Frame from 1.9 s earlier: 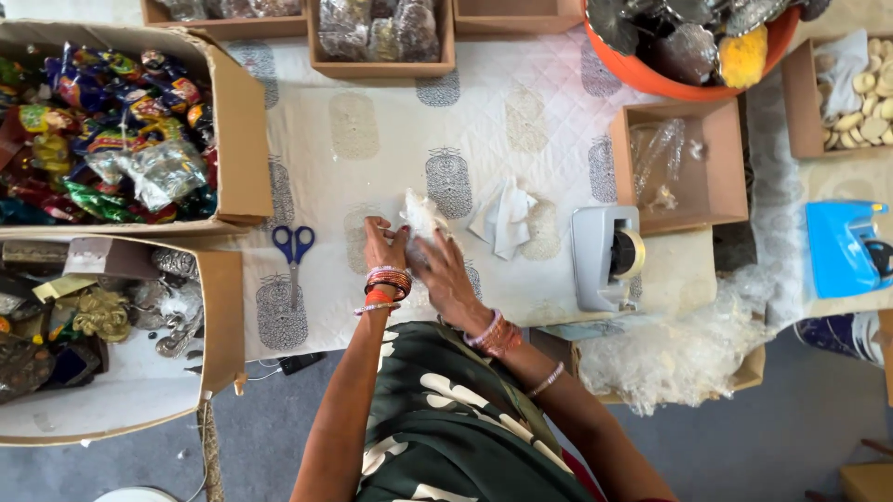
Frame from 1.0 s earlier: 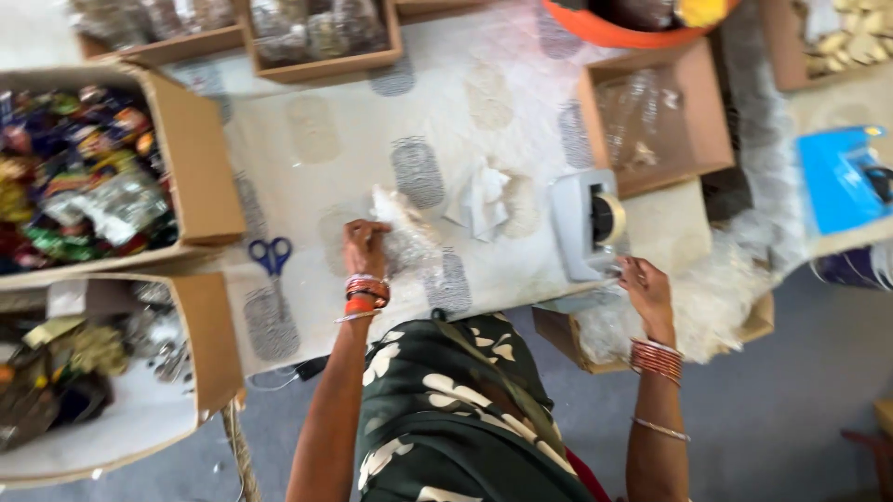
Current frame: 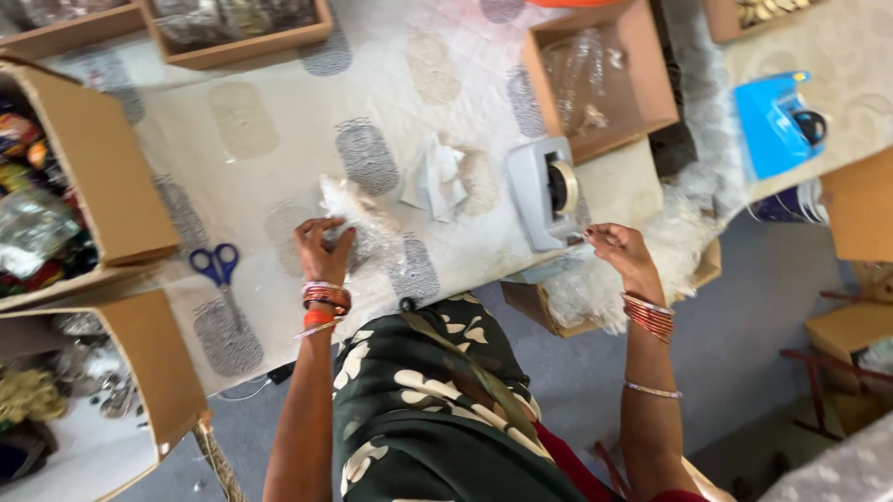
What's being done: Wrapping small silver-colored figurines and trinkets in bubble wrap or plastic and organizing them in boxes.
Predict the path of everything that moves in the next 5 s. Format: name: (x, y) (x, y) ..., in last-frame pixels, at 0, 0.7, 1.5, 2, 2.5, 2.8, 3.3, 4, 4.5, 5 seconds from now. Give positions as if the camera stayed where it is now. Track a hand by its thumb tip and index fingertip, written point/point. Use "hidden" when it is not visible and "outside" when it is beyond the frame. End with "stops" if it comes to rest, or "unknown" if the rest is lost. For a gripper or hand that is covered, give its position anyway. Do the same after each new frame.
bubble-wrapped figurine: (361, 227) (360, 228) (357, 227) (350, 227) (356, 234) (358, 233) (358, 231) (352, 228) (354, 226) (351, 211)
strip of clear tape: (579, 234) (570, 249) (445, 232) (348, 219) (331, 220) (332, 221) hidden hidden hidden hidden
left hand: (354, 233)/(342, 223) (349, 234)/(337, 225) (349, 238)/(335, 229) (345, 245)/(336, 227) (348, 244)/(337, 227) (351, 244)/(339, 226) (350, 244)/(339, 227) (347, 243)/(338, 227) (340, 233)/(333, 230) (302, 261)/(304, 220)
right hand: (590, 240)/(587, 233) (579, 258)/(576, 256) (540, 289)/(540, 288) (357, 224)/(358, 221) (339, 215)/(341, 215) (343, 221)/(341, 216) (338, 219)/(317, 173) (331, 187)/(348, 148) (365, 245)/(378, 208) (392, 226)/(386, 185)

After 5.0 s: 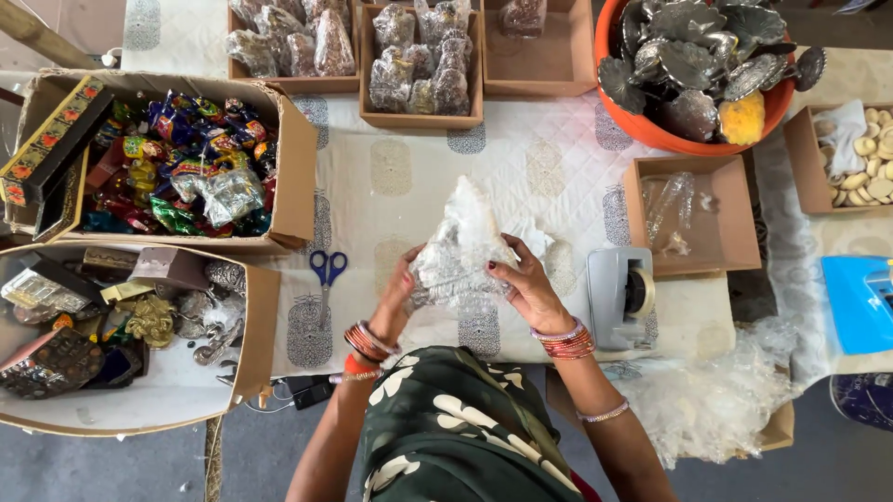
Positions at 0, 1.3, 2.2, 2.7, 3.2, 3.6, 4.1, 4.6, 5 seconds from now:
bubble-wrapped figurine: (462, 251) (466, 260) (474, 285) (456, 264) (454, 259) (454, 263) (459, 256) stops
left hand: (413, 277)/(421, 249) (429, 315)/(432, 274) (461, 302)/(456, 292) (438, 260)/(431, 244) (444, 257)/(433, 251) (443, 256)/(433, 251) (451, 258)/(444, 242) (454, 253)/(450, 244) (445, 252)/(444, 244)
right hand: (493, 270)/(494, 240) (485, 265)/(496, 261) (495, 277)/(493, 275) (485, 281)/(484, 244) (457, 268)/(475, 220) (463, 261)/(460, 241) (462, 254)/(470, 224) (467, 258)/(463, 248) (464, 259)/(453, 248)

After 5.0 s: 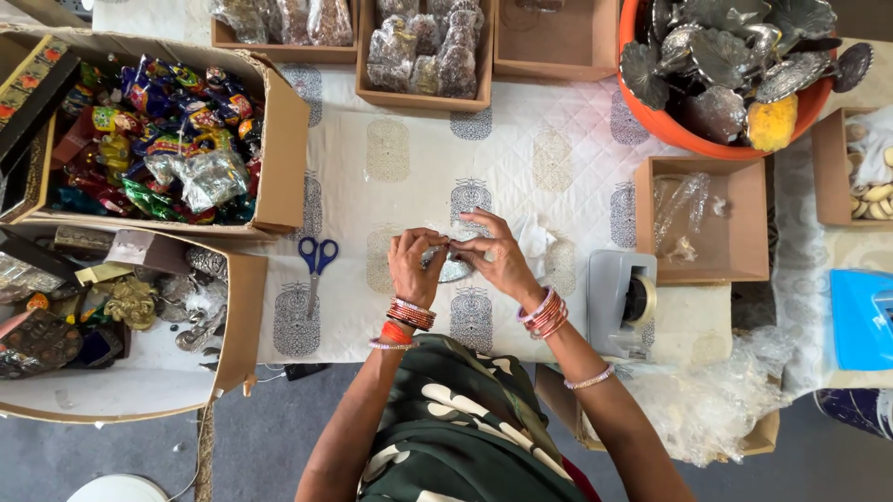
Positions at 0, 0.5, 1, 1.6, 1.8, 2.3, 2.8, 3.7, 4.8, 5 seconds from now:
bubble-wrapped figurine: (455, 254) (438, 267) (428, 267) (431, 268) (440, 266) (458, 266) (466, 253) (460, 252) (423, 258) (432, 271)
left hand: (443, 250)/(443, 242) (418, 246)/(397, 212) (412, 241)/(397, 246) (418, 247)/(418, 239) (440, 260)/(429, 232) (458, 267)/(450, 229) (474, 275)/(468, 227) (457, 263)/(461, 230) (422, 269)/(419, 245) (433, 292)/(433, 269)
right hand: (464, 257)/(453, 246) (448, 274)/(436, 249) (445, 273)/(435, 257) (441, 278)/(435, 261) (451, 274)/(444, 254) (467, 268)/(462, 251) (484, 254)/(480, 247) (480, 252)/(474, 247) (497, 278)/(492, 255) (487, 266)/(480, 238)

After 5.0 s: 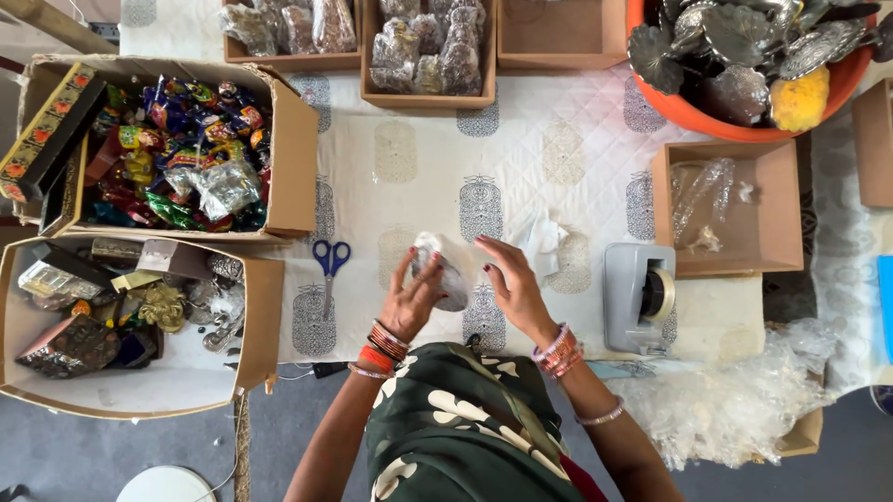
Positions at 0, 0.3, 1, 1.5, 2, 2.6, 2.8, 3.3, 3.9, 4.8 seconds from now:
bubble-wrapped figurine: (438, 273) (456, 278) (446, 268) (410, 266) (417, 258) (422, 252) (426, 238) (452, 232) (565, 68) (523, 24)
left hand: (440, 294)/(439, 270) (452, 302)/(457, 284) (448, 282)/(448, 263) (403, 272)/(396, 258) (393, 266)/(377, 260) (383, 263)/(390, 262) (397, 254)/(417, 242) (433, 239)/(453, 231) (532, 97)/(551, 97) (511, 57)/(528, 53)
right hand: (489, 267)/(480, 239) (474, 253)/(445, 244) (463, 268)/(442, 237) (401, 261)/(392, 242) (458, 225)/(474, 208) (460, 232)/(458, 224) (462, 226)/(477, 195) (424, 256)/(487, 223) (568, 70)/(615, 28) (529, 17)/outside

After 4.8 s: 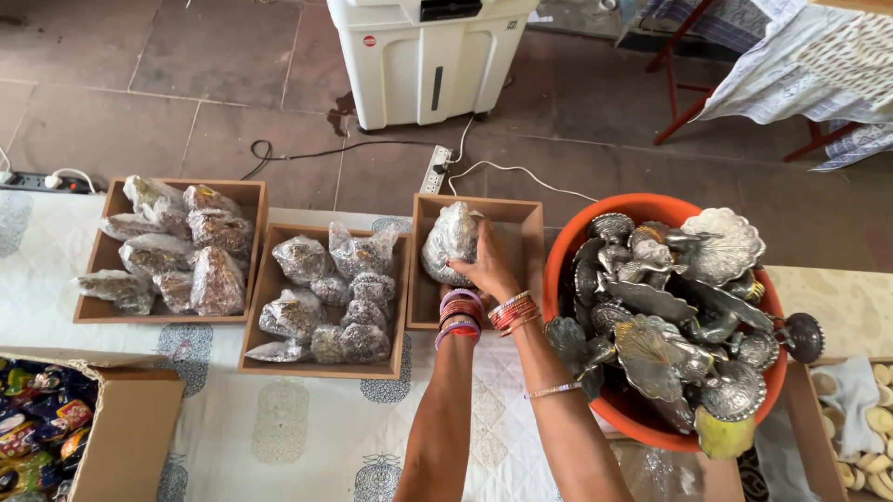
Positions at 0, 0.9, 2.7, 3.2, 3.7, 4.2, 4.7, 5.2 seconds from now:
crumpled white cloth: outside outside outside outside outside (477, 484) outside outside
right hand: (448, 262)/(474, 216) (452, 267)/(477, 217) (476, 237)/(501, 206) (398, 482)/(412, 439) outside/(436, 496) outside/(467, 473) outside outside

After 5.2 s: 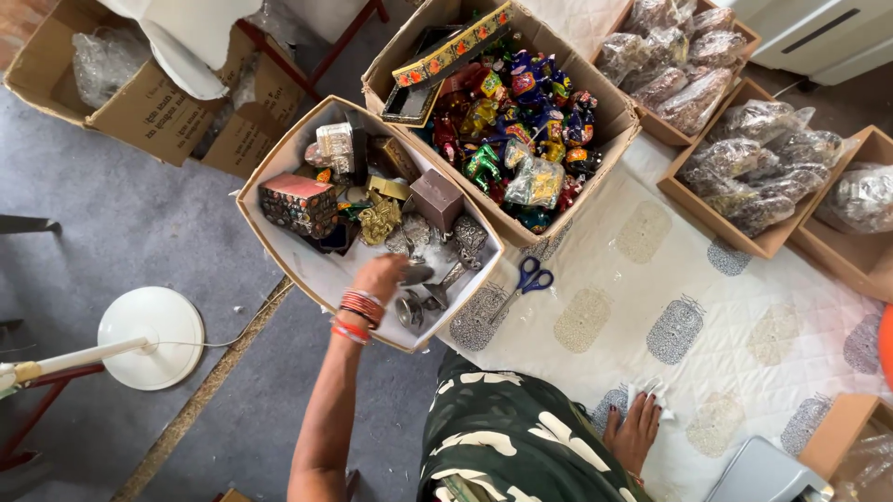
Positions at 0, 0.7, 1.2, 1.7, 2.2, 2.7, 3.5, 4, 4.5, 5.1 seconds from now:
small mauve box: (437, 198) (437, 198) (437, 198) (437, 198) (399, 205) (407, 268) stops
dark box with silver patterned top: (340, 146) (340, 146) (340, 146) (340, 146) (340, 146) (340, 146) (340, 146) (338, 151) (302, 143) (351, 158)
silver bird figurine: (413, 275) (386, 264) (386, 264) hidden hidden hidden hidden hidden hidden hidden
ornate gold figurine: (380, 218) (380, 218) (380, 218) (380, 218) (380, 218) (380, 218) (371, 234) (369, 247) stops
small gold box: (389, 188) (389, 188) (389, 188) (389, 188) (389, 188) (389, 188) (394, 232) (388, 221) stops
left hand: (391, 271)/(405, 263) (420, 311)/(420, 282) (398, 319)/(403, 284) (425, 245)/(407, 210) (417, 224)/(375, 171) (423, 264)/(403, 226) (383, 270)/(386, 254) (361, 152)/(340, 115) (285, 147)/(249, 117) (357, 169)/(337, 123)

